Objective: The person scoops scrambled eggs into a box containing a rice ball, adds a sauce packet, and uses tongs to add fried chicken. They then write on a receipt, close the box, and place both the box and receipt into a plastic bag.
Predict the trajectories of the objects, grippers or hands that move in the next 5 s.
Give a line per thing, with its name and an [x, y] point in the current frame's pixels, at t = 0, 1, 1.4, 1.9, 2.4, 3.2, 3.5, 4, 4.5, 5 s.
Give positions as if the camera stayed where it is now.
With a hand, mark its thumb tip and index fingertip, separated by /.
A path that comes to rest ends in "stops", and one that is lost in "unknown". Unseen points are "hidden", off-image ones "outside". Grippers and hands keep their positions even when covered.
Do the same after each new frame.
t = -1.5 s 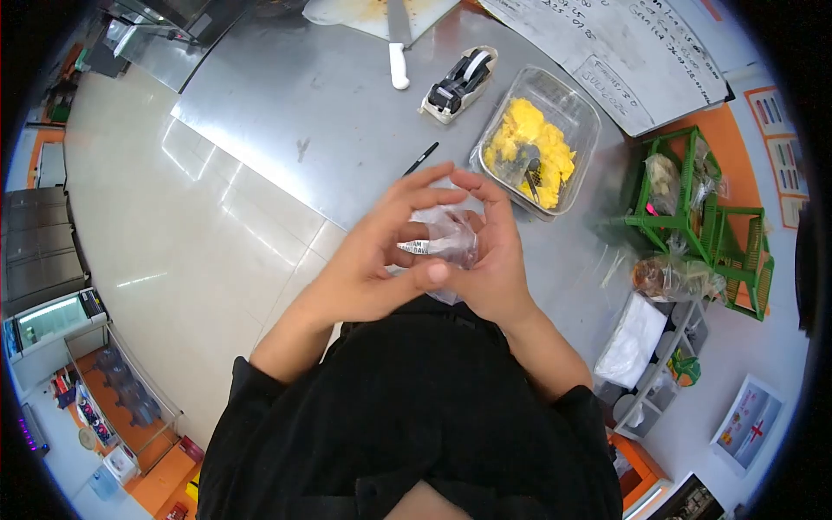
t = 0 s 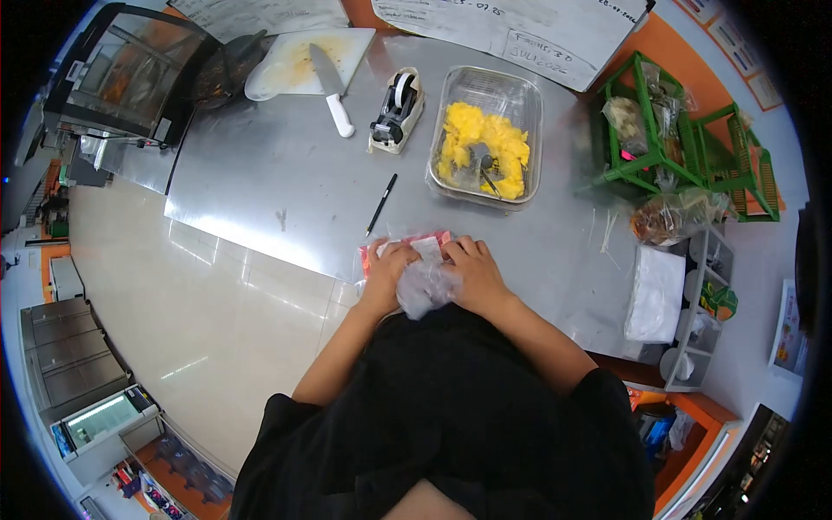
clear plastic bag: [422, 279] [378, 266] [393, 262] [294, 249] [405, 322] [390, 304] [386, 285] [350, 290] [337, 294] [367, 295]
white paper receipt: [424, 248] [378, 275] [397, 277] [354, 276] [348, 276] [378, 265] [371, 170] [402, 265] [393, 265] [392, 268]
left hand: [424, 285]/[419, 259] [346, 306]/[352, 299] [374, 305]/[372, 301] [348, 298]/[354, 254] [289, 257]/[279, 246] [317, 263]/[313, 251] [342, 250]/[302, 220] [287, 313]/[291, 259] [288, 343]/[299, 264] [288, 340]/[297, 266]
right hand: [446, 282]/[444, 272] [397, 278]/[387, 269] [410, 261]/[414, 258] [392, 288]/[393, 268] [405, 287]/[398, 266] [454, 245]/[450, 243] [438, 198]/[435, 176] [438, 252]/[442, 240] [415, 245]/[429, 229] [433, 303]/[450, 278]

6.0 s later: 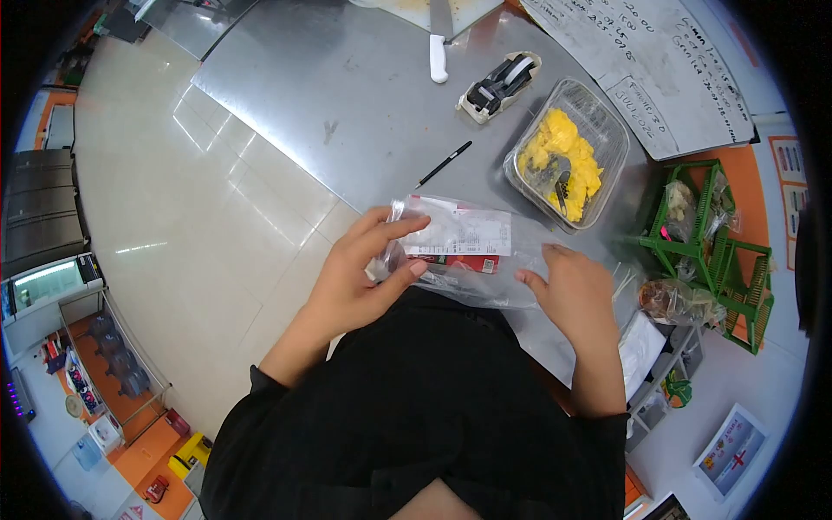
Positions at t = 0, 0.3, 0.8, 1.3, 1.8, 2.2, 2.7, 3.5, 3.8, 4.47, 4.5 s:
clear plastic bag: [462, 266] [446, 263] [440, 261] [441, 267] [482, 256] [492, 260] [467, 253] [482, 252] [498, 263] [482, 251] [482, 251]
white paper receipt: [458, 231] [457, 234] [450, 236] [452, 235] [454, 238] [454, 238] [448, 241] [483, 252] stops
left hand: [418, 269]/[421, 219] [409, 255]/[409, 213] [399, 259]/[403, 220] [395, 259]/[401, 217] [398, 249]/[401, 201] [430, 271]/[446, 222] [433, 268]/[450, 218] [421, 271]/[435, 214] [460, 293]/[474, 212] [480, 259]/[492, 226] [483, 251]/[493, 222]
right hand: [530, 277]/[547, 251] [502, 299]/[499, 261] [493, 283]/[486, 259] [499, 301]/[483, 265] [601, 283]/[602, 234] [574, 290]/[581, 224] [462, 258]/[468, 252] [572, 241]/[608, 220] [550, 259]/[577, 197] [495, 194]/[499, 153] [498, 190]/[502, 150]

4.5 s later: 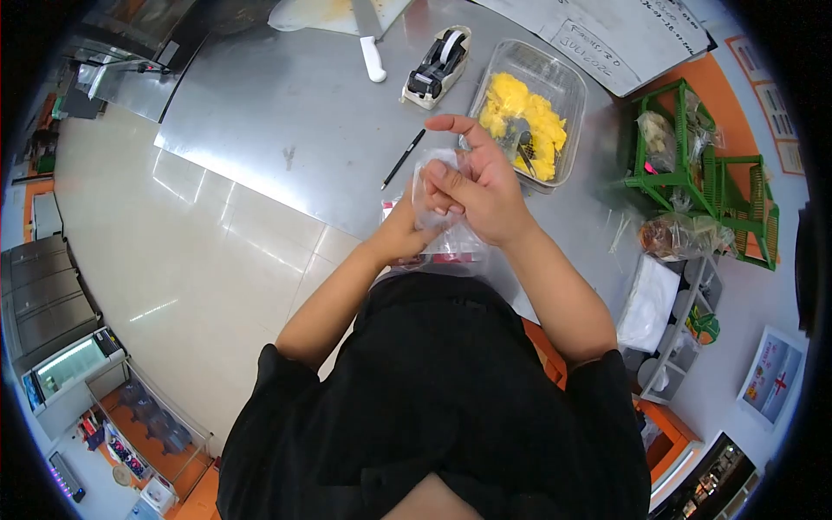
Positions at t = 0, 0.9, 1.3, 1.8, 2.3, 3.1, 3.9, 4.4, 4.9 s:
clear plastic bag: [445, 234] [457, 223] [408, 167] [442, 205] [439, 254] [519, 248] [527, 254] [525, 260] [519, 273]
red and white food box: [439, 243] [439, 243] [446, 203] [496, 233] [460, 267] [548, 263] stops
white paper receipt: [452, 240] [432, 205] [423, 189] [451, 213] [439, 268] [532, 260] hidden hidden hidden
thin twist tie: hidden hidden hidden hidden hidden [600, 238] [542, 263] [541, 261] hidden
left hand: [452, 233]/[456, 202] [461, 252]/[473, 220] [415, 137]/[413, 153] [425, 175]/[425, 162] [460, 247]/[451, 229] [521, 258]/[519, 249] [530, 260]/[519, 250] [528, 272]/[521, 255] [514, 272]/[512, 258]
right hand: [431, 169]/[428, 128] [477, 142]/[493, 123] [524, 236]/[554, 195] [450, 214]/[454, 149] [441, 239]/[427, 231] [627, 210]/[628, 208] [544, 273]/[547, 268] [542, 270]/[542, 261] [534, 269]/[533, 261]

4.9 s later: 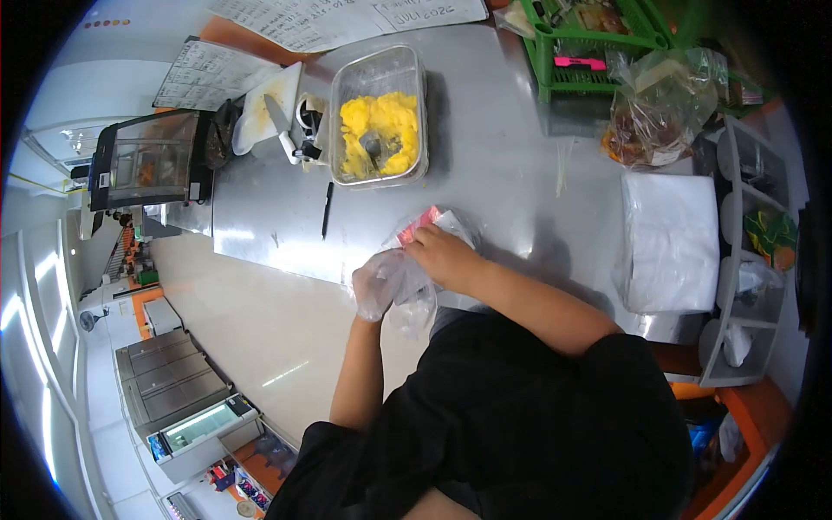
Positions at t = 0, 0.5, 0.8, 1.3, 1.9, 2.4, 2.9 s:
clear plastic bag: [406, 270] [409, 274] [408, 270] [391, 263] [376, 270] [384, 276] [393, 282]
right hand: [420, 261]/[416, 254] [419, 263]/[411, 251] [425, 264]/[407, 245] [413, 262]/[396, 242] [415, 250]/[426, 214] [410, 248]/[422, 219] [414, 257]/[413, 237]

